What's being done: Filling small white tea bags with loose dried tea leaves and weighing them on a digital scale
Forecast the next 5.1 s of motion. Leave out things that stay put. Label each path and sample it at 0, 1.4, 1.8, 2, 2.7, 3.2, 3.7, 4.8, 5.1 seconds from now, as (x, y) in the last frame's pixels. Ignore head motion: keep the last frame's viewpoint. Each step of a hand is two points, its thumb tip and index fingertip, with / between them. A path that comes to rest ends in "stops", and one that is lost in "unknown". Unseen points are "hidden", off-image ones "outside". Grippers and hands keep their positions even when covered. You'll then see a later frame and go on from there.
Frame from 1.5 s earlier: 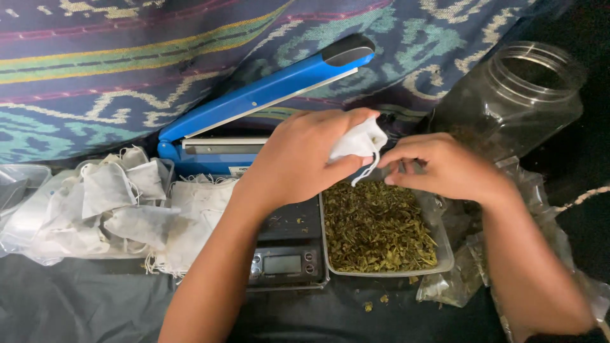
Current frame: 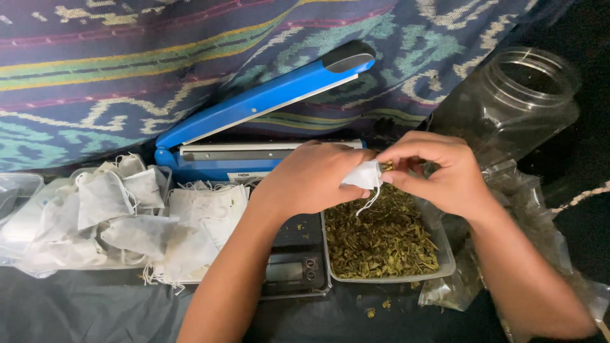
small white drawstring tea bag: (363, 176) (367, 189) (353, 191) (359, 190) (355, 166) (356, 174) (355, 183) (361, 196) (360, 168)
left hand: (367, 194)/(371, 161) (372, 174)/(378, 167) (365, 171)/(368, 175) (367, 170)/(376, 173) (348, 150)/(348, 158) (355, 156)/(350, 170) (357, 166)/(356, 175) (363, 174)/(359, 181) (361, 167)/(349, 178)
right hand: (383, 173)/(377, 158) (386, 174)/(386, 167) (382, 183)/(380, 176) (384, 182)/(382, 176) (370, 203)/(364, 191) (364, 240)/(353, 230) (389, 178)/(382, 174) (376, 192)/(374, 186) (378, 193)/(370, 176)

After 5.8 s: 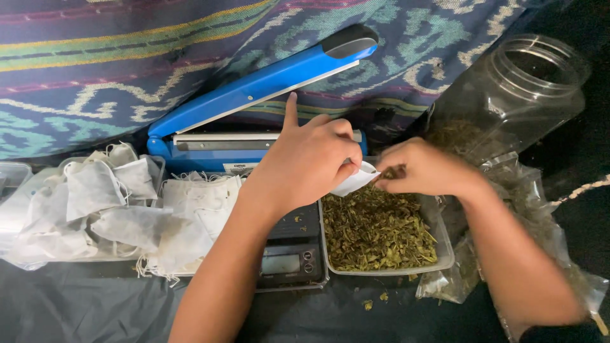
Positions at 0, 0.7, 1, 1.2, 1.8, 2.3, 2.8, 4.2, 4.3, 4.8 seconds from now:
small white drawstring tea bag: (356, 179) (356, 178) (356, 176) (356, 177) (360, 180) (360, 176) (374, 198) (360, 178) (360, 183) (358, 183)
left hand: (352, 160)/(348, 173) (353, 157)/(349, 173) (354, 155)/(345, 171) (352, 154)/(345, 173) (357, 163)/(351, 179) (359, 157)/(353, 169) (360, 186)/(356, 185) (353, 162)/(348, 174) stops
right hand: (377, 186)/(373, 186) (378, 195)/(369, 182) (376, 218)/(363, 207) (372, 212)/(366, 211) (378, 167)/(374, 160) (375, 183)/(364, 164) (379, 180)/(372, 174) (381, 157)/(377, 148) (377, 164)/(371, 154) (377, 167)/(373, 143)

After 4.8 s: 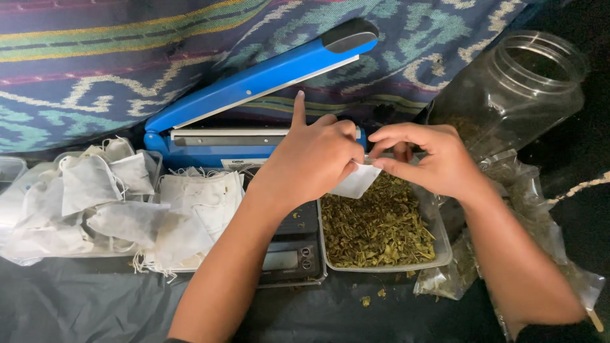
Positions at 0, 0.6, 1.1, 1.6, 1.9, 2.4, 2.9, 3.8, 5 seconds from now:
small white drawstring tea bag: (356, 179) (357, 187) (341, 181) stops
left hand: (352, 162)/(352, 169) (352, 168)/(351, 173) (342, 161)/(344, 164) (339, 155)/(337, 169) (336, 162)/(335, 173) (337, 160)/(333, 175) (335, 160)/(329, 165) (338, 164)/(329, 169) (338, 170)/(336, 168)
right hand: (376, 163)/(372, 139) (375, 176)/(369, 172) (362, 171)/(349, 156) (362, 208)/(358, 202) (371, 153)/(365, 148) (371, 151)/(362, 141) (364, 143)/(362, 135) (354, 195)/(369, 193) (363, 165)/(358, 150)

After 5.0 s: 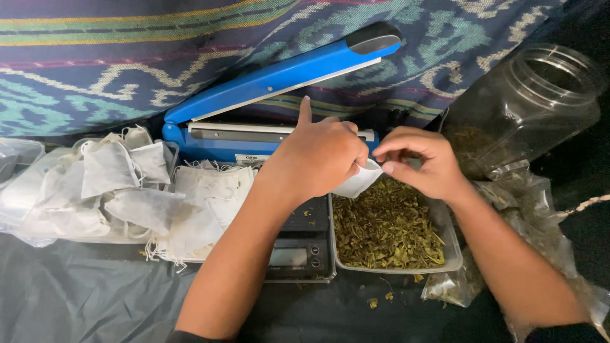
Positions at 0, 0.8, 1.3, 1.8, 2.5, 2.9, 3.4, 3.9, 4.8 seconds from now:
small white drawstring tea bag: (358, 179) (361, 186) (381, 188) (379, 176) (357, 176) (361, 178) (364, 184) (361, 184) (360, 182)
left hand: (353, 169)/(351, 168) (359, 164)/(351, 171) (367, 169)/(363, 175) (366, 163)/(359, 171) (347, 160)/(339, 166) (351, 166)/(345, 170) (355, 171)/(352, 176) (353, 171)/(349, 174) (352, 167)/(346, 174)
right hand: (379, 165)/(375, 150) (373, 179)/(373, 173) (394, 177)/(390, 175) (393, 171)/(387, 164) (365, 211)/(351, 185) (370, 200)/(376, 193) (386, 166)/(378, 157) stops

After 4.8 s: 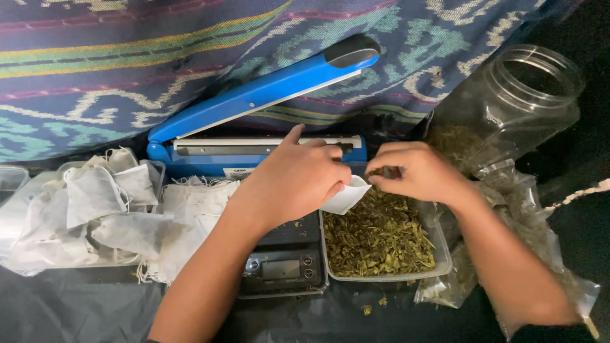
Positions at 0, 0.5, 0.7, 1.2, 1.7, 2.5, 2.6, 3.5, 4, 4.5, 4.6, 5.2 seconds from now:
small white drawstring tea bag: (347, 195) (347, 194) (348, 179) (342, 181) (345, 191) (346, 183) (345, 187) (351, 191) (356, 194) (357, 192) (357, 191) (365, 194)
left hand: (339, 182)/(333, 188) (338, 180)/(335, 186) (340, 165)/(335, 172) (336, 166)/(329, 183) (342, 172)/(334, 189) (337, 169)/(333, 185) (339, 169)/(333, 186) (348, 176)/(342, 188) (345, 183)/(345, 188) (346, 178)/(341, 186) (346, 177)/(342, 189) (354, 177)/(349, 186)
right hand: (373, 176)/(364, 168) (376, 172)/(366, 162) (370, 196)/(374, 188) (375, 202)/(377, 210) (371, 177)/(359, 163) (374, 206)/(368, 203) (370, 191)/(365, 184) (374, 182)/(370, 170) (367, 190)/(369, 185) (373, 188)/(371, 182) (374, 188)/(370, 183) (381, 190)/(381, 188)

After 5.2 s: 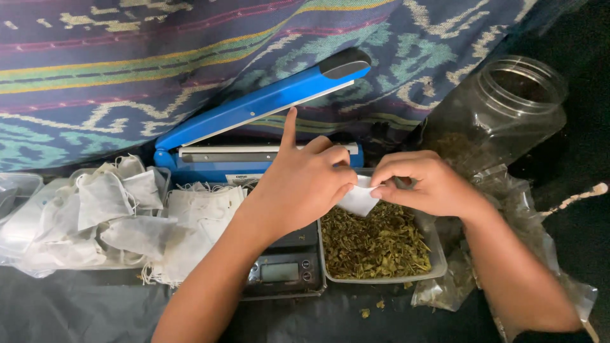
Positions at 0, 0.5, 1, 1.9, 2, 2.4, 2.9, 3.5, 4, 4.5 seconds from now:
small white drawstring tea bag: (358, 196) (341, 186) (340, 189) (345, 200) (345, 199) (333, 184) (333, 181) (341, 194) (358, 205) (366, 205)
left hand: (347, 180)/(342, 189) (335, 170)/(329, 182) (332, 173)/(326, 186) (343, 184)/(334, 196) (341, 185)/(333, 196) (326, 171)/(318, 186) (326, 173)/(320, 183) (333, 180)/(325, 196) (354, 187)/(346, 202) (368, 185)/(360, 196)
right hand: (373, 193)/(373, 191) (369, 202)/(358, 178) (375, 209)/(371, 212) (366, 186)/(358, 176) (367, 185)/(361, 175) (361, 193)/(354, 187) (363, 201)/(353, 190) (363, 225)/(363, 219) (386, 184)/(383, 181) (387, 193)/(378, 179)

